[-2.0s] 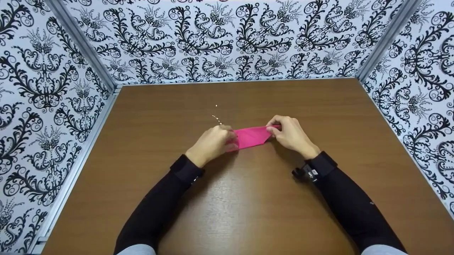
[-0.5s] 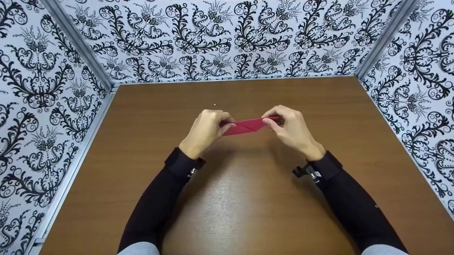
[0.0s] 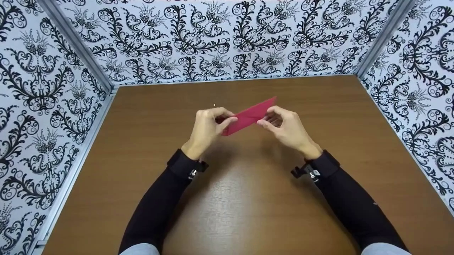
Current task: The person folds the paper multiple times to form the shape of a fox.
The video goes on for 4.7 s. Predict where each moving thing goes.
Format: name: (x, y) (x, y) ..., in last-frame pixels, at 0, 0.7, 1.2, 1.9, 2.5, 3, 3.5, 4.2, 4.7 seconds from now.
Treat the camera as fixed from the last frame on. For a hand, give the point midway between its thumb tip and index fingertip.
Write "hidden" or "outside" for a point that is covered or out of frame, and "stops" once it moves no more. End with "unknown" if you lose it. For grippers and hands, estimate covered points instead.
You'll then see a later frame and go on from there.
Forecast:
left hand: (238, 120) (244, 123) (246, 128) (246, 130) (244, 127) (243, 124) (239, 120) (238, 120) (239, 126)
right hand: (261, 122) (258, 123) (259, 130) (262, 123) (255, 132) (252, 141) (251, 146) (252, 136) (260, 120)

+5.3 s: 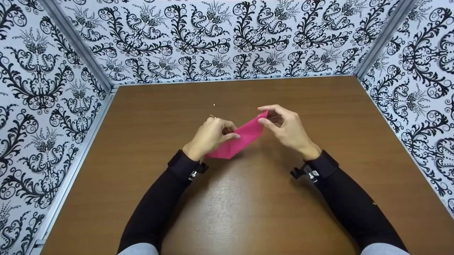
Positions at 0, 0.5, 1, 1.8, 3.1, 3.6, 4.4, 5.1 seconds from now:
pink folded origami paper: (240, 139) (241, 143) (243, 142) (250, 144) (248, 142) (250, 142) (246, 144) (245, 145)
left hand: (241, 138) (241, 142) (243, 134) (244, 150) (241, 149) stops
right hand: (261, 117) (258, 128) (263, 129) (270, 135) (273, 133) (272, 133) (259, 149) (253, 158)

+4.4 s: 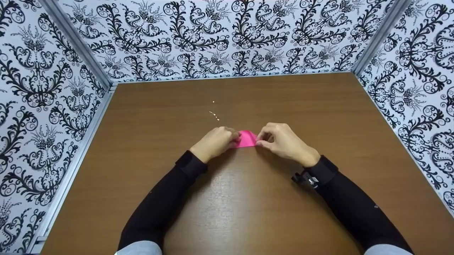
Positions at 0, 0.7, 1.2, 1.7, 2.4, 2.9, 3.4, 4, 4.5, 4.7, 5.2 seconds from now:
right hand: (258, 144) (252, 153) (251, 157) (250, 157) (250, 157) (250, 157) (251, 152) (249, 135) (249, 135) (249, 135) (255, 138)

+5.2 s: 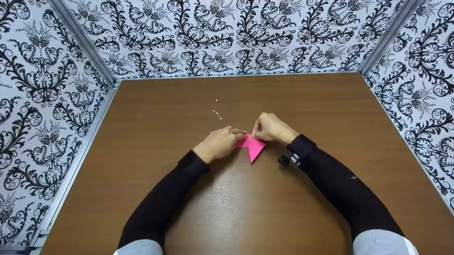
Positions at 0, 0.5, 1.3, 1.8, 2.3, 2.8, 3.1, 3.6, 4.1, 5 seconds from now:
pink folded origami paper: (251, 145) (252, 144) (251, 145) (251, 145) (251, 145) (251, 146) (250, 146) (247, 143) (241, 140) (240, 140)
left hand: (244, 142) (244, 142) (243, 142) (242, 141) (243, 142) (243, 143) (243, 143) (241, 141) (218, 137) (219, 134)
right hand: (257, 138) (261, 141) (268, 147) (269, 144) (256, 135) (254, 143) stops

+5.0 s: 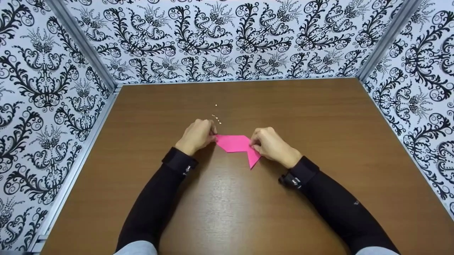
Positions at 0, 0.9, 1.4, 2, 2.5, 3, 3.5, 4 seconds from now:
pink folded origami paper: (240, 145) (244, 146) (248, 147) (249, 150) stops
left hand: (218, 138) (231, 148) (240, 156) (244, 160) stops

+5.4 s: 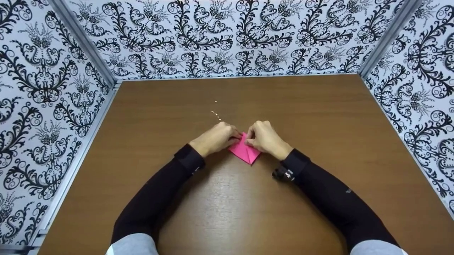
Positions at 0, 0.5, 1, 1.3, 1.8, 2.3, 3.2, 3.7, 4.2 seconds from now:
left hand: (243, 142) (243, 141) (243, 140) (243, 141) (238, 146) (235, 148) (230, 154) (226, 157) (227, 159)

